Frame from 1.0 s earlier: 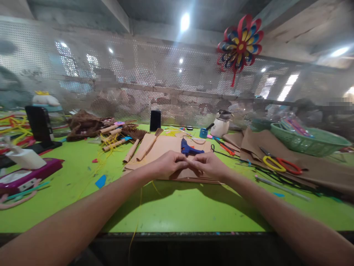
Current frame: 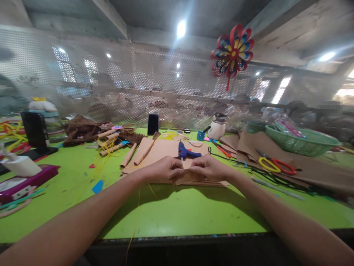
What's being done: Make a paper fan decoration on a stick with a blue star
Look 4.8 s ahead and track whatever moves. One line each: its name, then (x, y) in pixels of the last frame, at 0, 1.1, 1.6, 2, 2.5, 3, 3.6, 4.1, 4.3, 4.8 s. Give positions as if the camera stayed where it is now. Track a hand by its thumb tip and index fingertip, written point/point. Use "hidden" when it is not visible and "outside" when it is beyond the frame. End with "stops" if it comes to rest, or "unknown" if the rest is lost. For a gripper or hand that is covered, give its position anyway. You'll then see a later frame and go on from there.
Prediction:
left hand: (185, 172)/(179, 180) (191, 176)/(192, 187) (185, 172)/(188, 171) (182, 171)/(183, 174) (184, 173)/(184, 174) (184, 172)/(183, 175) (176, 172)/(172, 174) (175, 175)/(175, 175) (177, 164)/(179, 171) (182, 169)/(176, 177)
right hand: (191, 170)/(196, 176) (195, 168)/(193, 173) (188, 171)/(186, 175) (187, 173)/(188, 177) (186, 174)/(187, 177) (186, 178)/(191, 177) (187, 178)/(195, 178) (192, 179)/(195, 179) (193, 177)/(195, 175) (191, 167)/(191, 170)

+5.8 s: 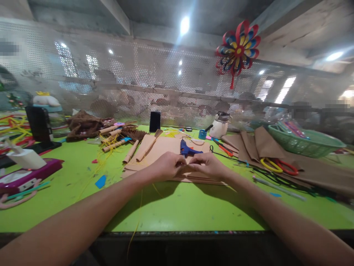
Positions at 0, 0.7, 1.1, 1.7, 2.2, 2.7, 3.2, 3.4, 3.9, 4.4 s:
pleated brown paper strip: (186, 169) (187, 169) (189, 168) (188, 169) (194, 165) (192, 170) (184, 173) stops
left hand: (184, 169)/(184, 170) (182, 167)/(181, 171) (185, 169)/(181, 173) (181, 167)/(177, 172) (186, 165)/(184, 171) (187, 161)/(189, 166) (181, 170)/(178, 174) (180, 172)/(181, 173) stops
right hand: (190, 167)/(190, 170) (193, 168)/(191, 170) (193, 167)/(196, 172) (196, 166)/(200, 172) (203, 167)/(192, 159) (194, 167)/(194, 170) (187, 172)/(187, 174) (187, 172)/(186, 174) stops

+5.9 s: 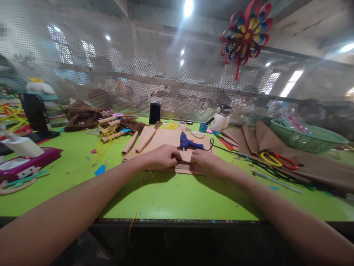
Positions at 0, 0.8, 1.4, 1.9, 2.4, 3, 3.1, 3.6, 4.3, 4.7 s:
pleated brown paper strip: (184, 163) (186, 162) (186, 163) (187, 163) (187, 164) (196, 155) (195, 155) (183, 165) (184, 166) (185, 167)
left hand: (176, 162)/(179, 164) (186, 162)/(184, 165) (187, 163)/(178, 166) (181, 165)/(175, 169) (184, 162)/(175, 166) (191, 160)/(188, 173) (190, 160)/(189, 171) (183, 160)/(184, 163) (184, 164)/(185, 166) (185, 166)/(185, 168)
right hand: (192, 167)/(194, 167) (187, 162)/(187, 162) (191, 163)/(192, 166) (195, 165)/(196, 167) (193, 162)/(198, 167) (199, 159)/(195, 160) (198, 156)/(194, 160) (187, 164)/(188, 167) (187, 166)/(185, 168) (188, 169)/(188, 168)

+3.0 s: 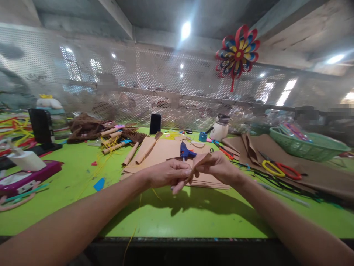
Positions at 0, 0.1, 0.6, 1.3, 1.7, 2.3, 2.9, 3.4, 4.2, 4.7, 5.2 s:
pleated brown paper strip: (196, 166) (195, 166) (184, 176) (185, 177) (187, 178) (187, 177) (187, 177) (186, 173) (187, 178) (188, 180) (189, 171)
left hand: (192, 172)/(189, 185) (191, 171)/(190, 183) (184, 172)/(185, 174) (185, 175)/(186, 177) (187, 178)/(186, 179) (180, 175)/(178, 178) (180, 179)/(177, 180) (179, 169)/(177, 176) (186, 174)/(183, 179) (188, 181)/(180, 184) (183, 174)/(180, 176)
right hand: (199, 170)/(195, 172) (198, 167)/(195, 171) (188, 175)/(189, 179) (188, 178)/(187, 179) (190, 180)/(189, 180) (195, 180)/(196, 180) (195, 182)/(198, 181) (195, 173)/(197, 174) (188, 176)/(191, 178) (192, 182)/(194, 185) (197, 171)/(200, 173)

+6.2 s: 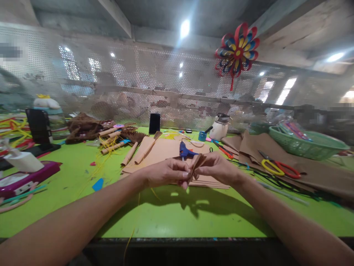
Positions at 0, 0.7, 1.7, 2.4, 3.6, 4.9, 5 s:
pleated brown paper strip: (195, 166) (187, 177) (186, 176) (188, 176) (187, 176) (187, 160) (186, 162)
left hand: (191, 178)/(193, 183) (187, 174)/(182, 181) (187, 176)/(185, 175) (185, 177)/(183, 176) (184, 181)/(181, 180) (185, 163)/(186, 167) (188, 165)/(186, 169)
right hand: (200, 174)/(193, 173) (189, 175)/(190, 179) (189, 177)/(187, 178) (192, 179)/(196, 179) (197, 181)/(196, 183) (192, 162)/(189, 155) (189, 162)/(188, 162)

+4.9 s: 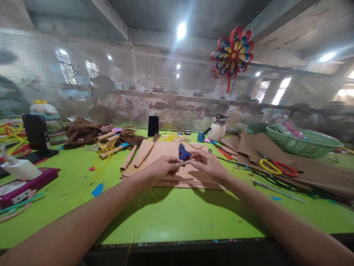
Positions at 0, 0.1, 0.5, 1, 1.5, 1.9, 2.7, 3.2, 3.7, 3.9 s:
pleated brown paper strip: (186, 163) (185, 165) (188, 167) (191, 162) (190, 161) (191, 157) (189, 155) (191, 159) (188, 157) (187, 157)
left hand: (184, 166)/(185, 170) (187, 168)/(185, 171) (191, 170)/(185, 173) (186, 163)/(184, 172) (186, 162)/(186, 169) (184, 163)/(188, 159) (181, 163)/(187, 152) (186, 163)/(187, 170) (186, 160)/(188, 162) (184, 159)/(184, 163)
right hand: (191, 164)/(188, 157) (188, 164)/(187, 164) (192, 164)/(189, 163) (200, 154)/(191, 153) (198, 162)/(190, 158) (201, 162)/(193, 154) (200, 160)/(192, 152) (199, 160)/(192, 154) (197, 156)/(192, 157) (196, 157)/(193, 159)

